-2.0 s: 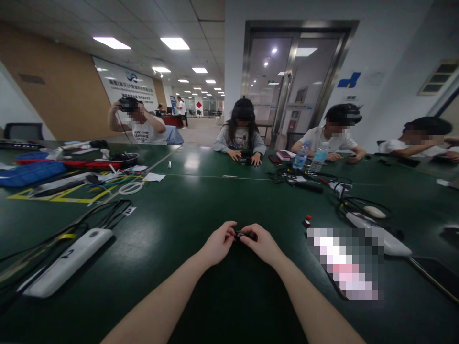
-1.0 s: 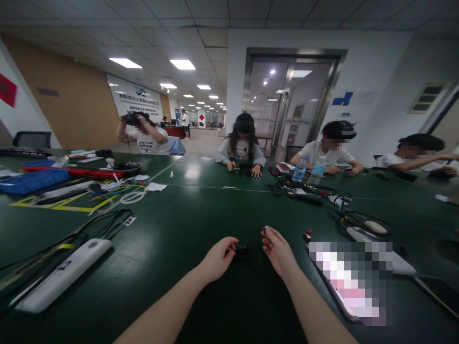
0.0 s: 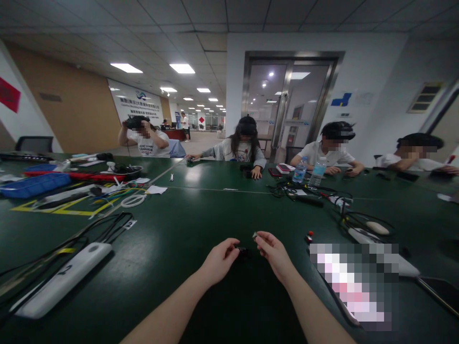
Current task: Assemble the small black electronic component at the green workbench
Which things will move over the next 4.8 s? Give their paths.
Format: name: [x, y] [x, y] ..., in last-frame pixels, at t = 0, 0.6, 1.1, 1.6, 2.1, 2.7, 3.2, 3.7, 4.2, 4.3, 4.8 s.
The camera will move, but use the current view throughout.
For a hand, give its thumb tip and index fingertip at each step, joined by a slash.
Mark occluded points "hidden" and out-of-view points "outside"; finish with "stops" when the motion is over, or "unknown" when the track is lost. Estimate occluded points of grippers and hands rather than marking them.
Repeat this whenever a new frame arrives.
small black electronic component: [242, 252] [242, 253] [243, 252] [241, 253] [198, 241] [151, 244] stops
tiny metallic cap piece: [255, 235] [242, 247] [244, 249] [238, 252] [196, 238] hidden hidden hidden hidden hidden hidden
left hand: [238, 250]/[240, 243] [243, 252]/[244, 247] [241, 251]/[243, 252] [235, 254]/[236, 256] [193, 240]/[193, 244] [144, 241]/[143, 244] [148, 242]/[147, 247] [150, 247]/[148, 249] [148, 247]/[149, 249] [148, 247]/[148, 249] [149, 249]/[151, 246]
right hand: [257, 238]/[256, 234] [247, 252]/[242, 243] [252, 245]/[247, 240] [256, 240]/[251, 238] stops

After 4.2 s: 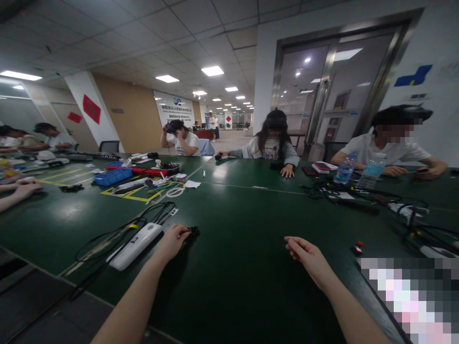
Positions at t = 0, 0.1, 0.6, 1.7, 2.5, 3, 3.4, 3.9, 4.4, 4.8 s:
small black electronic component: [193, 231] [193, 231] [194, 232] hidden [197, 229] [240, 233] [273, 248] [271, 249] stops
tiny metallic cap piece: hidden hidden hidden hidden hidden [239, 232] [271, 248] [271, 249] [277, 245] [282, 241]
right hand: [291, 241]/[285, 239] [291, 241]/[285, 239] [290, 241]/[284, 239] [291, 241]/[285, 240] [291, 242]/[285, 239] [293, 242]/[287, 239] [291, 243]/[285, 240] [280, 255]/[274, 246] [274, 260]/[269, 250] [275, 256]/[271, 251]

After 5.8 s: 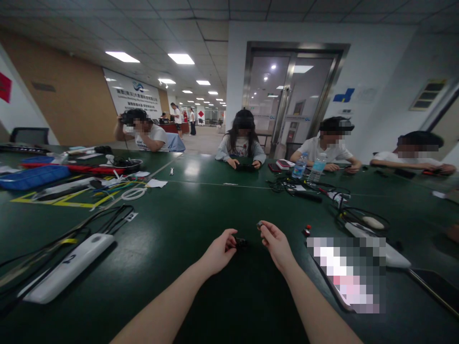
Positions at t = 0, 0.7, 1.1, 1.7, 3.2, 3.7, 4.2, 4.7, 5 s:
small black electronic component: [241, 243] [241, 242] [241, 243] [245, 244] [144, 234] stops
tiny metallic cap piece: [259, 226] [243, 238] [241, 240] [243, 243] [141, 232] [141, 234] [141, 236] stops
left hand: [234, 250]/[238, 233] [236, 240]/[239, 238] [241, 244]/[244, 240] [239, 245]/[242, 244] [140, 236]/[140, 236] [142, 239]/[141, 237] [141, 237]/[141, 237] [136, 232]/[135, 231] [131, 231]/[132, 229]
right hand: [262, 227]/[260, 223] [245, 243]/[244, 236] [245, 244]/[241, 237] [252, 237]/[248, 232] stops

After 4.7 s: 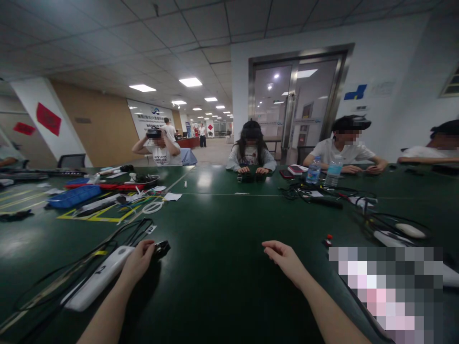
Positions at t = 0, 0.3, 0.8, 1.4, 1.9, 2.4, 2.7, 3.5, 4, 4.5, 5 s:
small black electronic component: [162, 249] [162, 249] [201, 240] [253, 254] [252, 259] [251, 259] [250, 259] [252, 256] stops
tiny metallic cap piece: [159, 250] [159, 250] [200, 241] [253, 257] [253, 259] hidden hidden [280, 232] [277, 233] [253, 251] [253, 253]
left hand: [155, 244]/[154, 243] [151, 243]/[151, 242] [196, 239]/[196, 235] [248, 259]/[252, 252] [245, 264]/[253, 253] [242, 265]/[251, 252] [241, 265]/[251, 251] [240, 265]/[248, 248] [241, 264]/[249, 249] [251, 258]/[253, 251] [252, 257]/[254, 256]
right hand: [267, 250]/[262, 245] [268, 249]/[262, 245] [268, 249]/[263, 245] [266, 251]/[260, 247] [257, 265]/[252, 256] [255, 265]/[253, 260] [255, 264]/[252, 261] [282, 234]/[279, 234] [279, 235]/[276, 232] [257, 256]/[255, 250] [257, 257]/[253, 251]

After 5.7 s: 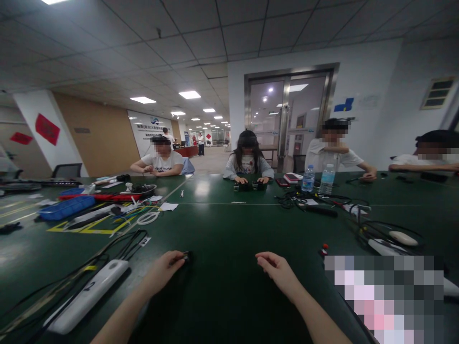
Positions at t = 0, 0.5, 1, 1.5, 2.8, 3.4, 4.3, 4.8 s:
small black electronic component: [188, 257] [155, 263] [154, 262] [155, 262] [156, 262] [158, 260] [253, 268] [250, 273]
tiny metallic cap piece: [186, 256] [152, 262] [151, 259] [151, 260] hidden [153, 260] hidden hidden
left hand: [184, 261]/[187, 259] [152, 264]/[151, 265] [149, 263]/[149, 263] [149, 263]/[149, 264] [151, 267]/[154, 263] [152, 266]/[154, 253] [246, 279]/[254, 265] [242, 281]/[254, 269]
right hand: [261, 259]/[257, 257] [260, 260]/[257, 257] [260, 260]/[258, 257] [261, 259]/[258, 257] [260, 259]/[257, 257] [261, 259]/[256, 257] [259, 261]/[255, 262] [254, 281]/[250, 273]

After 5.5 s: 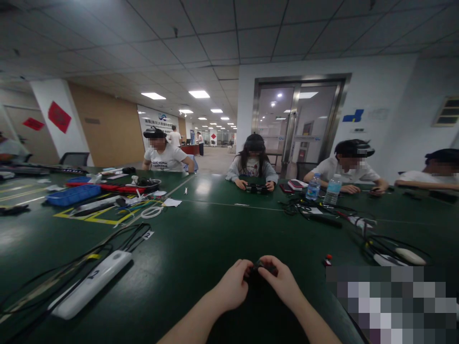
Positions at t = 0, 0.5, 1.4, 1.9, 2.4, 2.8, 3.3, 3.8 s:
small black electronic component: [253, 273] [255, 273] [256, 273] [257, 272] [256, 273] [256, 272] [230, 261] [158, 258]
tiny metallic cap piece: [259, 264] [272, 253] [275, 252] [263, 260] [256, 269] [256, 269] [229, 259] [153, 255]
left hand: [244, 284]/[256, 270] [243, 284]/[255, 269] [244, 284]/[255, 270] [253, 271]/[255, 268] [254, 274]/[257, 272] [254, 273]/[256, 271] [228, 264]/[229, 265] [153, 257]/[151, 260]
right hand: [261, 268]/[258, 263] [274, 255]/[273, 248] [273, 257]/[271, 252] [263, 265]/[262, 257] [258, 274]/[255, 267] [258, 273]/[256, 265] [270, 261]/[266, 260] [267, 262]/[264, 261]

